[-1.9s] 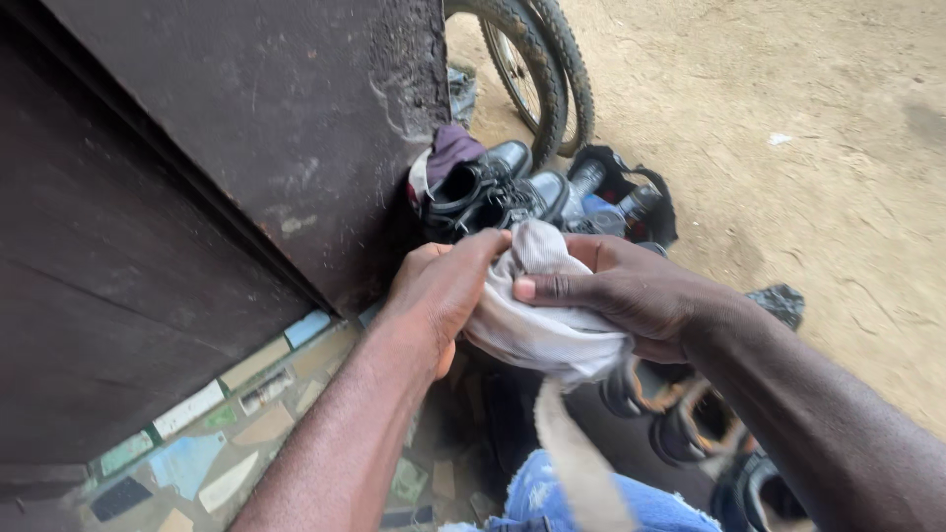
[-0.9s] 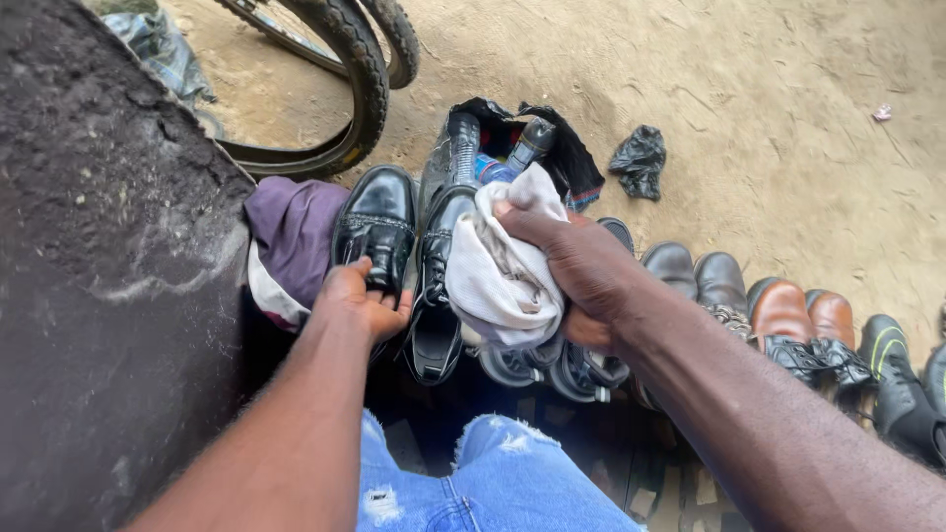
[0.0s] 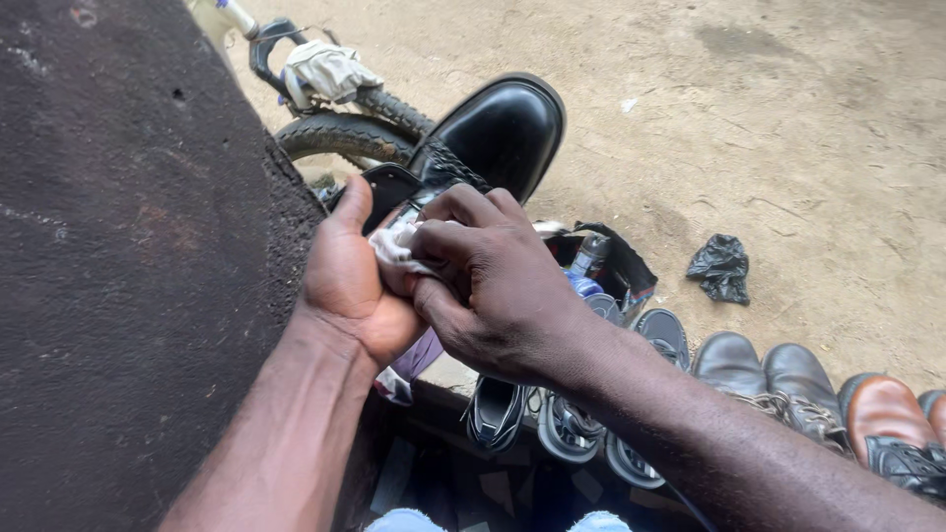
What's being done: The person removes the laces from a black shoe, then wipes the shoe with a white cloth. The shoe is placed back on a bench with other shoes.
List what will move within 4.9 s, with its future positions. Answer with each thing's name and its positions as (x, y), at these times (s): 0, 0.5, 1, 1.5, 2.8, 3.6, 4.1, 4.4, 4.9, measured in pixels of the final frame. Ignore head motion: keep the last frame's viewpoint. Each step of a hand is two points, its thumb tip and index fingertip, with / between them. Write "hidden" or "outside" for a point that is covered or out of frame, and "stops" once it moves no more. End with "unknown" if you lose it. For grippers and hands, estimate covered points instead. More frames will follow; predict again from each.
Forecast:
white cloth: (399, 248) (479, 256) (471, 233) (528, 211) (441, 200) (459, 164) (460, 126) (513, 214) (466, 245)
black leather shoe with white trim: (466, 170) (431, 245) (287, 263) (332, 278) (314, 251) (298, 255) (252, 211) (258, 308) (291, 350)
left hand: (352, 174)/(459, 190) (336, 170)/(474, 204) (327, 167)/(443, 159) (373, 210)/(457, 205) (444, 271)/(421, 263) (447, 276)/(445, 299) (429, 246)/(442, 299) (428, 288)/(459, 307) (416, 289)/(477, 280)
right hand: (433, 289)/(419, 264) (470, 256)/(473, 224) (459, 253)/(459, 218) (501, 244)/(490, 205) (450, 210)/(409, 177) (475, 191)/(446, 150) (466, 150)/(461, 139) (508, 224)/(503, 211) (478, 260)/(465, 247)

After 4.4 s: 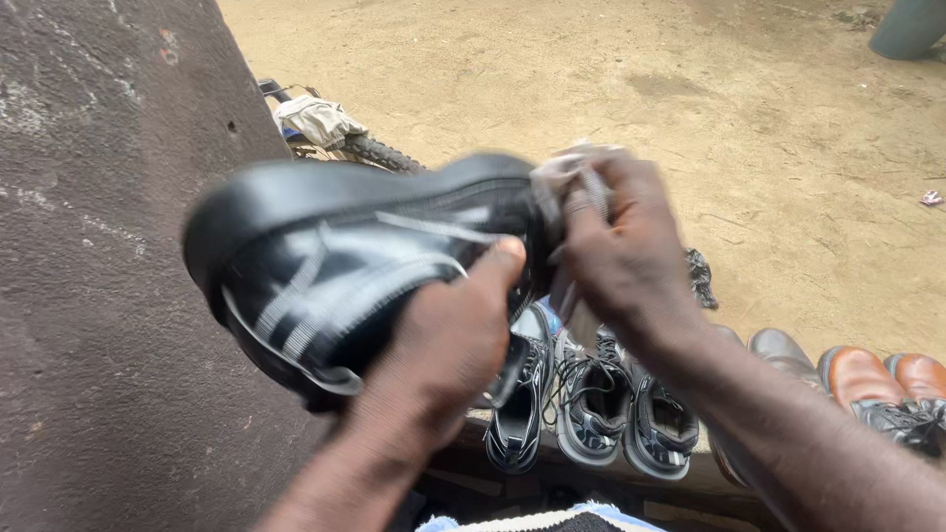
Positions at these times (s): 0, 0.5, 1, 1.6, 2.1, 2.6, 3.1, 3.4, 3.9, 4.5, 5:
white cloth: (569, 180) (541, 204) (633, 133) (637, 113) (562, 127) (489, 211) (571, 103) (552, 152) (528, 151) (526, 165) (544, 188)
black leather shoe with white trim: (372, 266) (411, 294) (493, 249) (538, 279) (491, 273) (468, 310) (473, 233) (462, 250) (459, 244) (476, 255) (463, 128)
left hand: (511, 245)/(527, 270) (505, 243)/(545, 240) (433, 224)/(490, 226) (566, 265)/(576, 265) (465, 122)/(499, 150) (463, 221)/(481, 220) (453, 147)/(489, 189) (440, 176)/(495, 195) (433, 167)/(481, 165) (492, 184)/(497, 178) (498, 171)/(484, 181)
right hand: (568, 188)/(558, 181) (554, 214)/(539, 206) (614, 134)/(624, 123) (616, 118)/(626, 105) (560, 133)/(537, 115) (474, 267)/(467, 245) (548, 103)/(559, 78) (546, 158)/(540, 146) (520, 208)/(509, 153) (527, 206)/(511, 163) (545, 148)/(531, 166)

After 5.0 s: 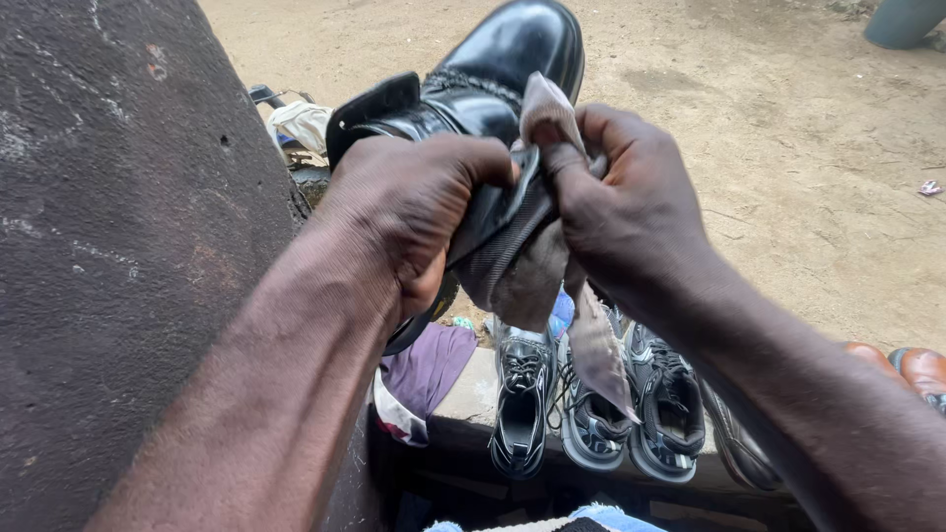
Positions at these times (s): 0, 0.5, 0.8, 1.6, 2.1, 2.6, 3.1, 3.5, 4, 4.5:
white cloth: (544, 192) (484, 191) (472, 219) (461, 239) (518, 180) (511, 152) (503, 192) (480, 163) (462, 226) (487, 200)
black leather shoe with white trim: (458, 133) (449, 177) (438, 182) (445, 249) (458, 223) (470, 235) (446, 208) (458, 222) (441, 197) (413, 247)
left hand: (496, 177)/(482, 187) (431, 166)/(459, 195) (404, 149)/(439, 153) (412, 196)/(453, 202) (359, 176)/(437, 185) (415, 130)/(500, 171) (375, 127)/(495, 164) (386, 126)/(497, 133) (356, 148)/(465, 165) (381, 141)/(484, 144)
right hand: (545, 151)/(530, 170) (483, 251)/(481, 241) (476, 224)/(468, 212) (473, 290)/(471, 294) (516, 197)/(533, 162) (484, 176)/(492, 100) (460, 199)/(473, 174) (479, 156)/(492, 147) (451, 251)/(447, 226) (494, 212)/(483, 181)

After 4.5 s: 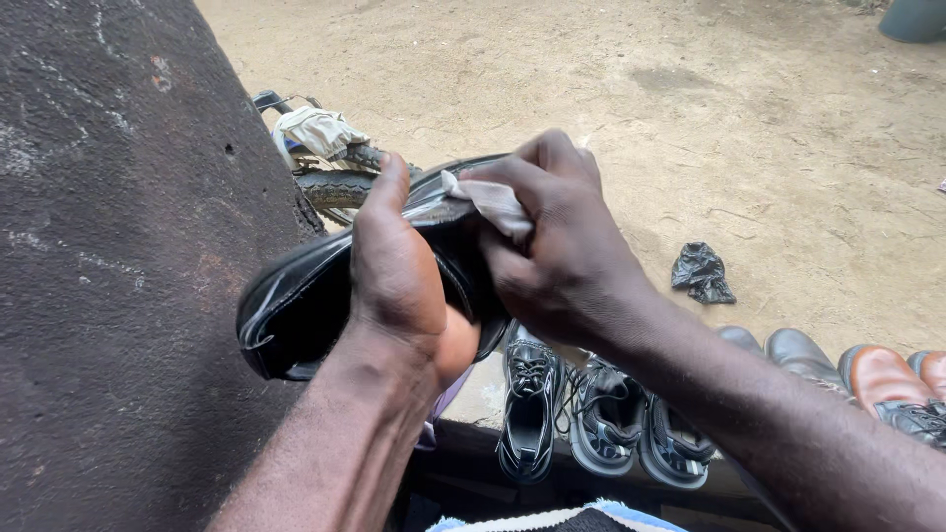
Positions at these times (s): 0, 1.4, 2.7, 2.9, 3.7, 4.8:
white cloth: (495, 204) (515, 218) (540, 239) (550, 226) (593, 239) (482, 314)
black leather shoe with white trim: (421, 251) (364, 239) (437, 271) (439, 280) (531, 235) (455, 336)
left hand: (390, 146)/(493, 149) (453, 154)/(503, 174) (430, 217)/(483, 221) (433, 217)/(491, 212) (455, 153)/(506, 186) (415, 304)/(447, 280)
right hand: (503, 215)/(492, 185) (514, 224)/(526, 192) (548, 237)/(547, 212) (528, 239)/(555, 221) (570, 229)/(582, 230) (490, 335)/(486, 315)

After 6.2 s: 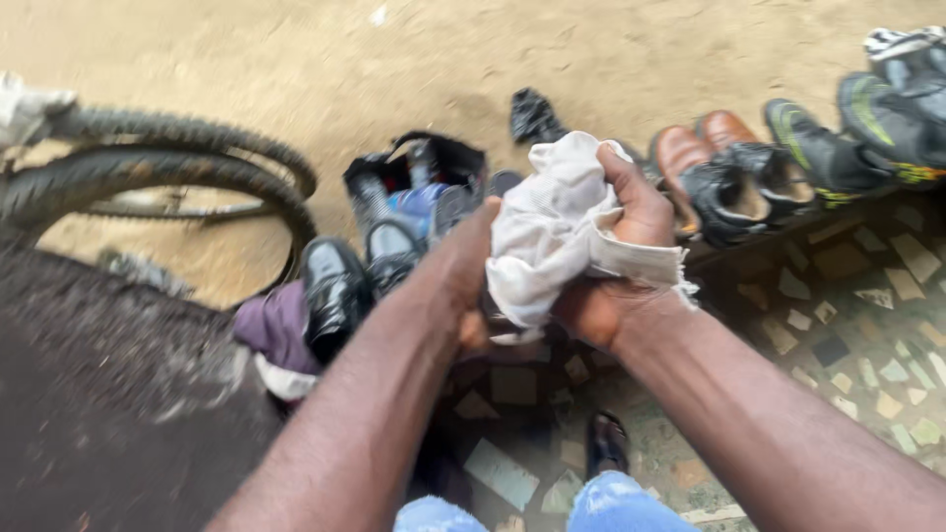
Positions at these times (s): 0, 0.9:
white cloth: (559, 229) outside
left hand: (507, 202)/(561, 230) outside
right hand: (604, 133)/(547, 143) outside

